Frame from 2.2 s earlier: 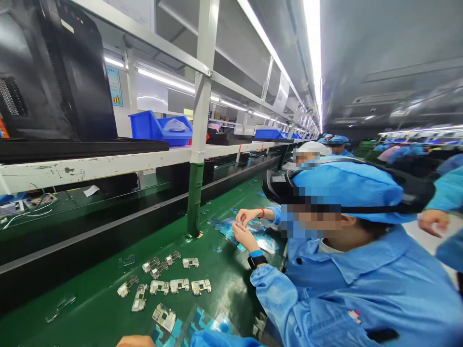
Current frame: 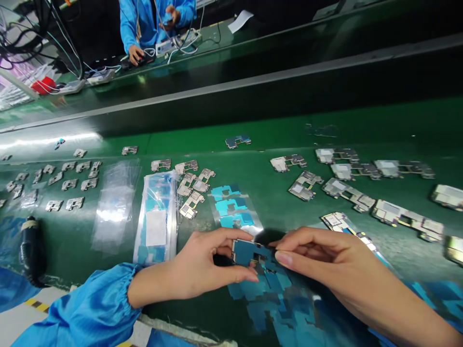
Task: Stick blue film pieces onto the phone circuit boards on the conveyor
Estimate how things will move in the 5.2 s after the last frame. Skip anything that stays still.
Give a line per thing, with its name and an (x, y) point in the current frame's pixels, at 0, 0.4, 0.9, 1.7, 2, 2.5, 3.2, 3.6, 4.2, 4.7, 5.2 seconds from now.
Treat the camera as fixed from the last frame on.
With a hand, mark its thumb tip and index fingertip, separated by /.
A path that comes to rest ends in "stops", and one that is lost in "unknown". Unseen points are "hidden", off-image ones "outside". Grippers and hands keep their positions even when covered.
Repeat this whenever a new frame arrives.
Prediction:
phone circuit board: (252, 254) (253, 255) (253, 256) (251, 256) (252, 255) (252, 254) (253, 254) (254, 254) (262, 255) (279, 124) (246, 116)
blue film piece: (252, 254) (253, 255) (253, 256) (251, 256) (252, 255) (252, 254) (253, 254) (254, 254) (260, 254) (283, 125) (246, 116)
left hand: (262, 289)/(254, 241) (262, 290)/(253, 241) (266, 289)/(254, 243) (263, 289)/(253, 243) (261, 285)/(257, 242) (255, 285)/(259, 242) (251, 286)/(261, 239) (252, 286)/(261, 241) (255, 255)/(239, 246) (241, 136)/(233, 148) (225, 144)/(222, 129)
right hand: (270, 259)/(278, 258) (268, 255)/(276, 259) (266, 255)/(275, 260) (264, 255)/(272, 259) (265, 256)/(272, 261) (267, 252)/(270, 260) (267, 247)/(269, 259) (268, 247)/(269, 260) (252, 244)/(250, 244) (247, 247)/(253, 202) (242, 250)/(228, 241)

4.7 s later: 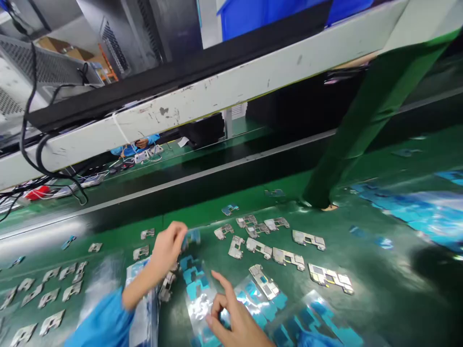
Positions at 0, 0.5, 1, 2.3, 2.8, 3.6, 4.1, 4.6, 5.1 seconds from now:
phone circuit board: (189, 238) (191, 214) (209, 222) stops
blue film piece: (190, 238) (191, 214) (209, 222) stops
phone circuit board: (148, 234) (148, 234) (153, 235) hidden hidden (198, 319) (202, 320) stops
blue film piece: hidden hidden hidden (207, 301) (202, 305) (209, 293) (208, 319) stops
clear backing sheet with blue films: (200, 299) (200, 299) (200, 299) (205, 302) (206, 318) (214, 326) stops
left hand: (188, 231)/(189, 236) (189, 226)/(186, 215) (155, 228)/(154, 223) unknown
right hand: (213, 318)/(210, 272) (215, 323)/(202, 317) (218, 311)/(209, 300) (205, 311)/(210, 295) (208, 314)/(213, 302) (216, 291)/(220, 288) (216, 315)/(220, 314) (216, 315)/(223, 317) (215, 312)/(222, 318)

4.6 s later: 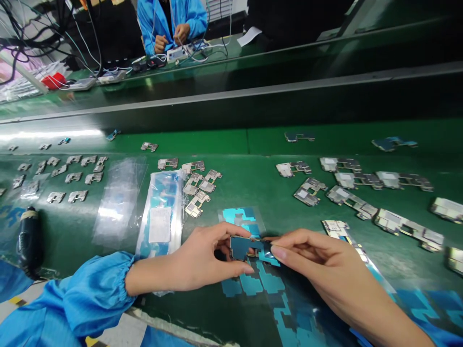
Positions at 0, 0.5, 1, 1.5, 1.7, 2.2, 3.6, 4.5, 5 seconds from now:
left hand: (258, 275)/(249, 239) (258, 275)/(250, 239) (258, 276)/(249, 240) (258, 275)/(248, 239) (257, 275)/(247, 239) (255, 273)/(245, 241) (240, 247)/(244, 244) (248, 247)/(246, 244) (250, 250)/(242, 250)
right hand: (268, 249)/(269, 252) (268, 246)/(269, 252) (268, 247)/(267, 252) (267, 246)/(267, 252) (267, 246)/(267, 252) (267, 244)/(268, 253) (270, 248)/(270, 254) (262, 247)/(267, 250) (260, 248)/(260, 258)

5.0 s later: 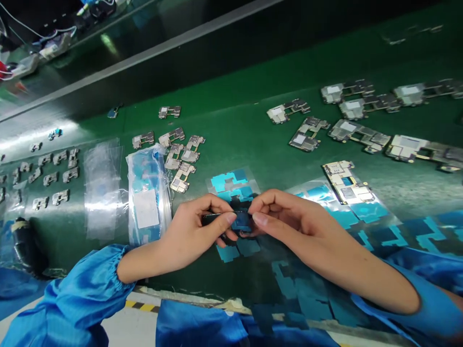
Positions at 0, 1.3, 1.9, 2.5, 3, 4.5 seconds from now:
phone circuit board: (233, 221) (234, 222) (234, 224) (233, 228) (232, 234) hidden
blue film piece: (236, 221) (234, 220) (234, 223) (231, 228) (230, 234) hidden
left hand: (239, 217)/(232, 218) (238, 220)/(227, 213) (237, 222)/(221, 217) (233, 211)/(223, 217) (234, 209)/(226, 231) (185, 182)/(202, 175)
right hand: (248, 213)/(251, 222) (250, 221)/(242, 226) (246, 221)/(250, 224) (241, 222)/(249, 221) (238, 221)/(247, 220) (390, 94)/(355, 121)

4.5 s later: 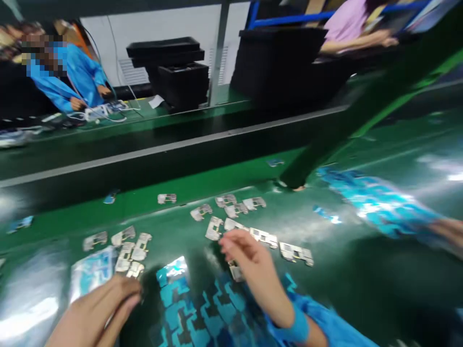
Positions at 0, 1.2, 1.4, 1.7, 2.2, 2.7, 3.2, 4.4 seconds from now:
phone circuit board: (167, 199) (166, 250) (162, 269) (167, 266) (166, 269) (165, 266) (175, 302) (182, 313)
blue film piece: hidden hidden hidden (176, 293) (172, 312) (185, 292) (179, 307) (182, 315)
clear backing sheet with blue films: (181, 308) (181, 308) (179, 319) (181, 314) (180, 318) (178, 324) (174, 311) (174, 311)
left hand: (132, 301)/(145, 290) (166, 252)/(164, 248) (171, 311)/(165, 267) (171, 308)/(169, 264) (158, 318)/(167, 273) (179, 331)/(165, 268) (172, 324)/(175, 284) (184, 344)/(178, 305)
right hand: (221, 238)/(222, 238) (195, 322)/(177, 300) (184, 310)/(170, 295) (183, 299)/(178, 287) (179, 319)/(174, 308) (198, 294)/(194, 290) (188, 307)/(193, 299) (189, 311)/(195, 310)

